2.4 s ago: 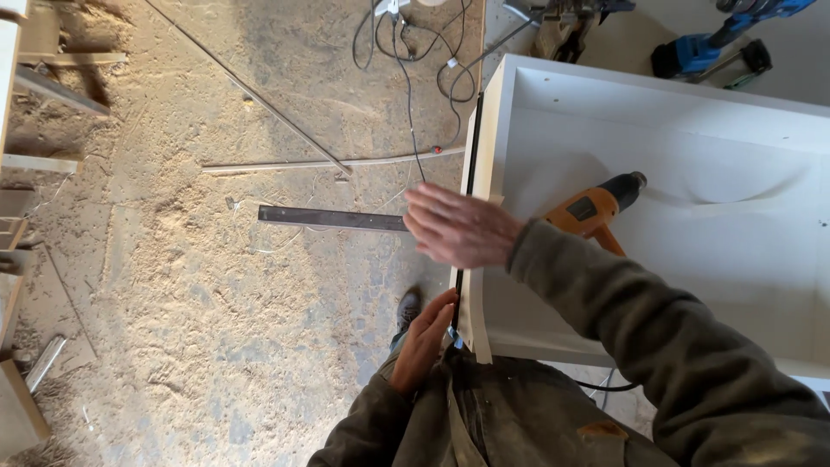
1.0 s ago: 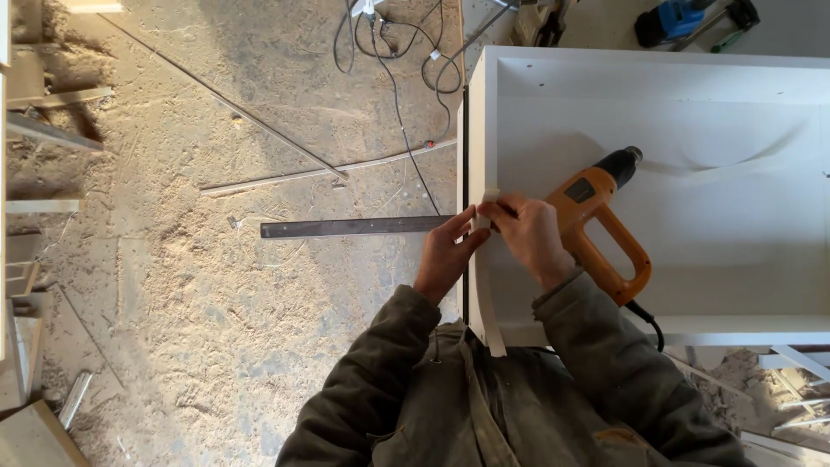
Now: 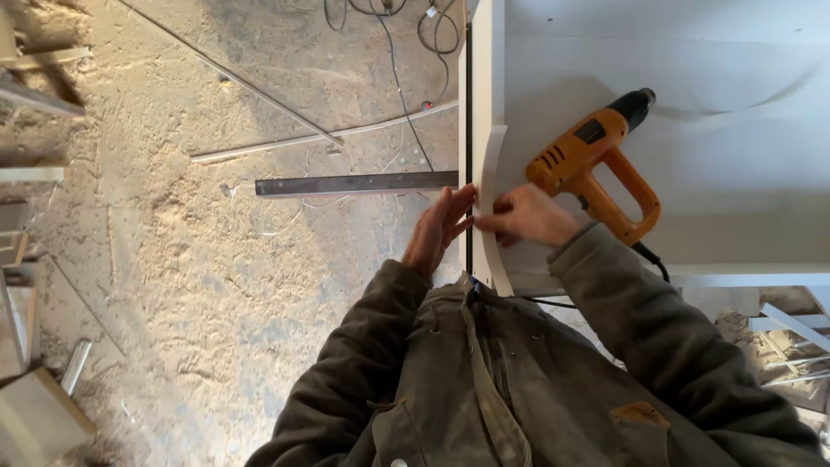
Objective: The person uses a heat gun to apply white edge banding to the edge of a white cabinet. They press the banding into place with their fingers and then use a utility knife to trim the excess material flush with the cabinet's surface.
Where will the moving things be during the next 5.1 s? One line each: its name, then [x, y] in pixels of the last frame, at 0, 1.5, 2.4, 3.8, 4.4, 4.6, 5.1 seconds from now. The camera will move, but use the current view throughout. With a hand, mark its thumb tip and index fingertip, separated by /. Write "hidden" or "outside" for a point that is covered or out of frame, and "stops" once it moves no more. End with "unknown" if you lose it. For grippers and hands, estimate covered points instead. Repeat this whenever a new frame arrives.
white edge banding strip: [488, 208] [478, 188] [481, 194] [459, 211] [467, 155] [467, 230] [461, 226]
left hand: [445, 186]/[471, 181] [480, 275]/[489, 239] [479, 273]/[485, 245] [463, 282]/[475, 259] [466, 267]/[473, 246] [463, 278]/[470, 257] [464, 295]/[467, 270]
right hand: [482, 208]/[487, 213] [505, 270]/[498, 245] [507, 278]/[496, 250] [391, 162]/[411, 140] [396, 206]/[407, 202] [394, 205]/[408, 194] [397, 196]/[408, 177]

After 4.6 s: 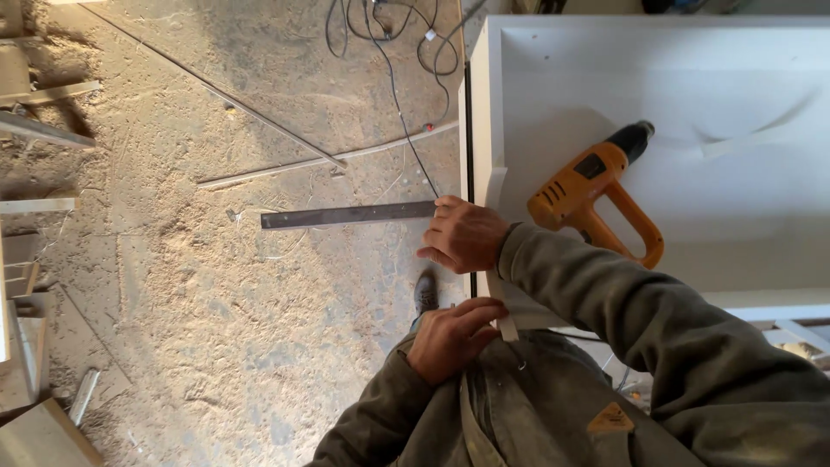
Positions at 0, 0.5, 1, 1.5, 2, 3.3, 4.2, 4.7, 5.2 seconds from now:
white edge banding strip: [494, 275] [487, 272] [491, 225] [495, 282] [488, 269] [490, 275] [480, 258] [477, 272] [480, 279]
left hand: [496, 334]/[503, 313] [497, 351]/[500, 325] [499, 325]/[502, 304] [499, 336]/[500, 315] [496, 343]/[496, 324] [494, 351]/[496, 332] [490, 254]/[471, 227] [491, 221]/[471, 201] [488, 218]/[487, 197]
right hand: [422, 257]/[434, 244] [423, 247]/[434, 227] [437, 277]/[432, 281] [426, 253]/[438, 245] [428, 228]/[446, 217] [428, 236]/[448, 227] [504, 315]/[516, 313] [499, 324]/[512, 326] [508, 313]/[520, 312]

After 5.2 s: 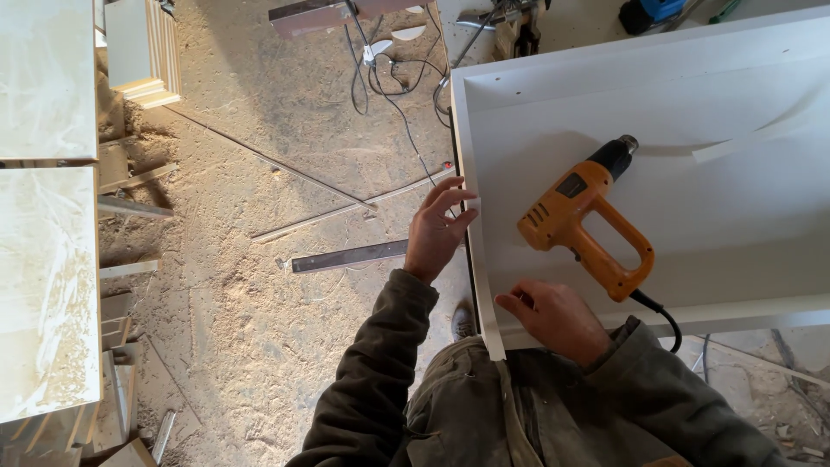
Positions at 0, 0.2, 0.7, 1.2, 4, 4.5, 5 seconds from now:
orange heat gun: [571, 200] [571, 200] [571, 200] [571, 200] [489, 168] [477, 195] [473, 195]
white edge banding strip: [479, 275] [480, 278] [479, 252] [488, 251] [428, 257] stops
left hand: [476, 213]/[473, 194] [477, 217]/[471, 198] [481, 256]/[444, 217] [500, 313]/[479, 270] [369, 401]/[348, 371] [357, 402]/[345, 369] [355, 402]/[343, 371]
right hand: [501, 301]/[515, 302] [504, 301]/[518, 303] [510, 292]/[513, 284] [516, 354]/[503, 314] [519, 155]/[529, 163] [508, 177]/[526, 188] [505, 176]/[525, 185]

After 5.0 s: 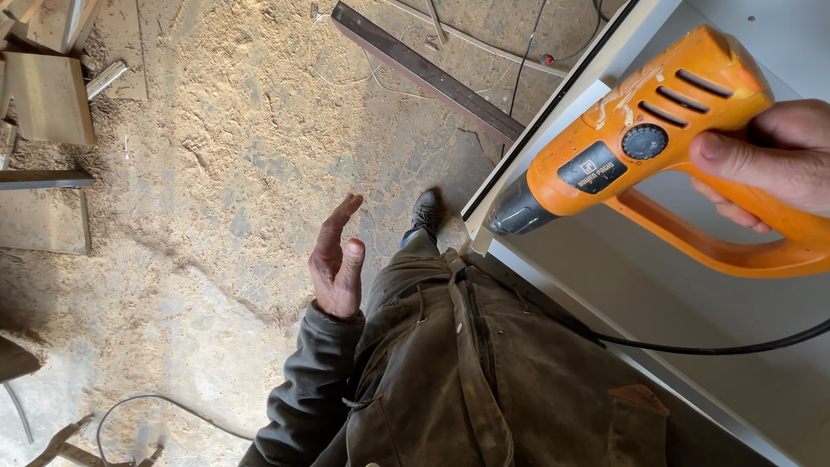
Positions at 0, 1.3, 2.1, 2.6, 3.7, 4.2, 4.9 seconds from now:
orange heat gun: [643, 139] [628, 153] [630, 159] [636, 152] hidden [662, 232] [655, 205]
white edge banding strip: [524, 161] [524, 161] [524, 161] [524, 161] [522, 178] stops
left hand: [358, 243]/[355, 201] [373, 242]/[373, 198] [411, 226]/[413, 180] [411, 224]/[412, 179] [468, 292]/[480, 214] [452, 268]/[483, 248] [461, 272]/[485, 243]
right hand: [704, 149]/[695, 174] [684, 166]/[690, 188] [688, 176]/[698, 194] [696, 164]/[690, 177] unknown

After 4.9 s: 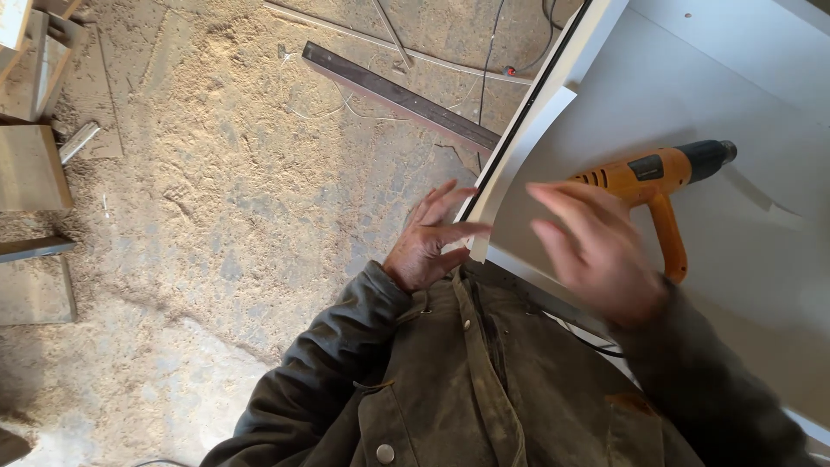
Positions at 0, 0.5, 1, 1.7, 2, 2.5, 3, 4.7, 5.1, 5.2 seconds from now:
white edge banding strip: [512, 169] [507, 153] [514, 152] [525, 144] [520, 151] [493, 211] [489, 203] [433, 362] stops
gray utility knife: hidden hidden hidden hidden hidden hidden outside [729, 4] outside [656, 10]
left hand: [467, 261]/[488, 228] [467, 249]/[428, 176] [472, 253]/[434, 173] [471, 244]/[442, 186] [470, 247]/[444, 189] [467, 253]/[486, 221] [478, 251]/[502, 227] [675, 19]/outside outside/[620, 18] [573, 22]/[568, 57]
right hand: [536, 223]/[536, 188] [402, 184]/[385, 178] [414, 185]/[397, 183] [427, 167]/[416, 162] [423, 179]/[412, 175] [462, 147]/[455, 135] [456, 144]/[462, 138] unknown

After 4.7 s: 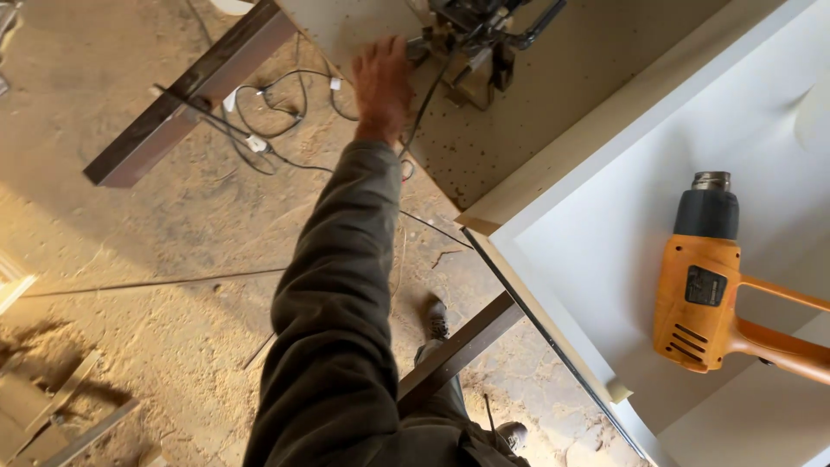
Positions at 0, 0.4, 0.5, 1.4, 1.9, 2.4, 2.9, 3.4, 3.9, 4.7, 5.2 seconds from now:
white edge banding strip: [635, 422] [635, 422] [635, 422] [635, 422] [549, 330] [569, 350] [580, 360] [583, 360] [592, 375] [586, 364] [580, 364]
gray utility knife: [415, 48] [382, 172] [396, 249] outside [675, 404] [667, 390] [652, 375] [647, 374] [636, 376] [629, 370] [629, 378]
left hand: [408, 69]/[401, 39] [377, 175]/[390, 183] [379, 255]/[405, 250] [515, 408]/[517, 401] [565, 342]/[543, 339] [569, 344]/[552, 335] [566, 343]/[547, 336] [566, 345]/[548, 336] [564, 345]/[544, 335] [564, 349]/[541, 343] [562, 349]/[540, 341]

